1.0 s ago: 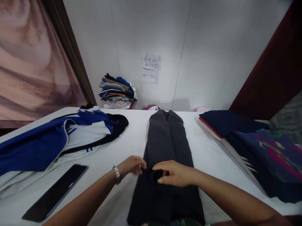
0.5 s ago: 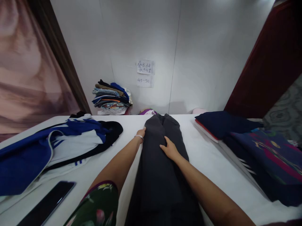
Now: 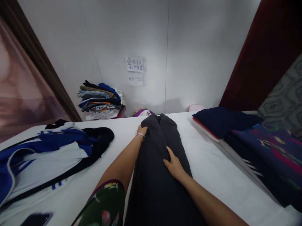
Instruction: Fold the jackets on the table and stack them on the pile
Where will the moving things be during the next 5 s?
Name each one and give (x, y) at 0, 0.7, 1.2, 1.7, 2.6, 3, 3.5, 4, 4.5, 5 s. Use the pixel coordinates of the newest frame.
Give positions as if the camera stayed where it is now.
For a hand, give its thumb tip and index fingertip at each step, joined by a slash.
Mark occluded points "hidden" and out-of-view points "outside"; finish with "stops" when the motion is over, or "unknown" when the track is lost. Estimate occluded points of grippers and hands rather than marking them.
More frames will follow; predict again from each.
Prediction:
dark gray jacket: (160, 166) (160, 164) (162, 172) (164, 175) (163, 165) (163, 164) (164, 163) (162, 162) (165, 161) (161, 162)
left hand: (148, 125)/(145, 125) (160, 131)/(156, 127) (162, 143)/(159, 135) (167, 168)/(164, 155) stops
right hand: (165, 161)/(167, 147) (162, 161)/(163, 151) (174, 154)/(173, 146) unknown

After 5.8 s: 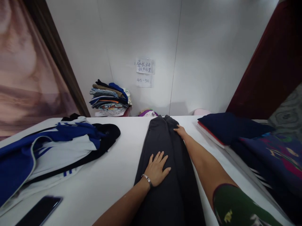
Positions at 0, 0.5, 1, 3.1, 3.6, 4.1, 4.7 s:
dark gray jacket: (168, 164) (167, 174) (167, 179) (143, 177) (132, 182) (136, 182) (140, 182)
left hand: (170, 168)/(168, 156) (171, 168)/(169, 156) (172, 167)/(168, 154) (100, 197)/(109, 179) (101, 178)/(104, 162) unknown

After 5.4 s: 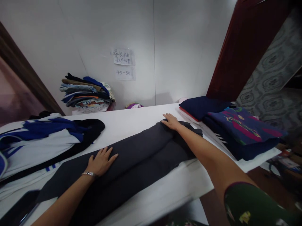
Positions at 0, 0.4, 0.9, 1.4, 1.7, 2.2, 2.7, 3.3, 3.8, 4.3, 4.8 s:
dark gray jacket: (127, 165) (127, 165) (122, 165) (122, 163) (121, 163) (121, 163) (124, 163) (124, 163) (126, 162) (130, 162) (145, 161)
left hand: (114, 156)/(112, 149) (113, 157)/(114, 152) (115, 153)/(112, 147) (141, 180)/(140, 169) (141, 180)/(138, 175) (138, 177)/(137, 177) (138, 177)/(137, 176) (134, 171)/(135, 168) (127, 168)/(124, 156) (128, 168)/(124, 156) (131, 168)/(126, 156)
right hand: (163, 121)/(164, 116) (166, 129)/(166, 126) (193, 127)/(190, 125) (193, 140)/(192, 134) (190, 135)/(189, 134) (188, 134)/(187, 133) (183, 143)/(181, 135) (177, 141)/(176, 133) (169, 136)/(170, 129) (171, 128)/(174, 123) (163, 130)/(163, 125)

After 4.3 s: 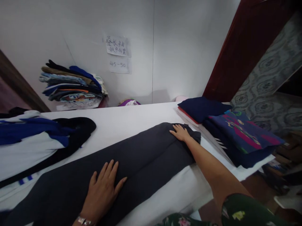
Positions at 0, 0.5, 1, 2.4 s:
dark gray jacket: (125, 169) (142, 168) (146, 164) (139, 165)
left hand: (122, 178)/(118, 163) (126, 178)/(120, 164) (87, 208)/(83, 193) (35, 221)/(36, 214)
right hand: (170, 130)/(172, 125) (161, 133)/(161, 127) (144, 157)/(142, 147) (97, 202)/(89, 189)

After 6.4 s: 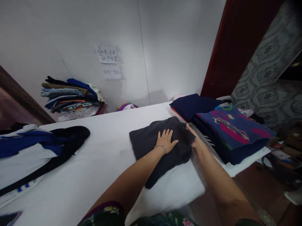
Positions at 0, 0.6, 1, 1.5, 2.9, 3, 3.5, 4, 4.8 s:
left hand: (178, 140)/(172, 131) (151, 126)/(149, 126) (145, 127)/(140, 131) (142, 129)/(140, 133) (163, 123)/(158, 123) (162, 121)/(159, 124) (159, 121)/(157, 122) (163, 131)/(159, 126) (176, 166)/(174, 147)
right hand: (189, 123)/(183, 125) (174, 140)/(176, 132) (164, 129)/(166, 121) (164, 128)/(166, 123) (173, 124)/(176, 118) (174, 123)/(177, 117) (172, 125)/(172, 122) (173, 124)/(172, 122) (190, 157)/(193, 150)

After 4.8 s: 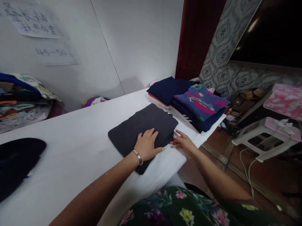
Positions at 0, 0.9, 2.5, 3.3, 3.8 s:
dark gray jacket: (143, 132) (144, 134) (142, 136) (119, 155) (111, 163)
left hand: (163, 148)/(158, 133) (152, 146)/(150, 137) (120, 135)/(118, 133) (83, 152)/(76, 152) (91, 197)/(85, 174)
right hand: (173, 137)/(175, 130) (169, 132)/(172, 125) (161, 116)/(164, 113) (146, 138)/(151, 127) (143, 160)/(139, 148)

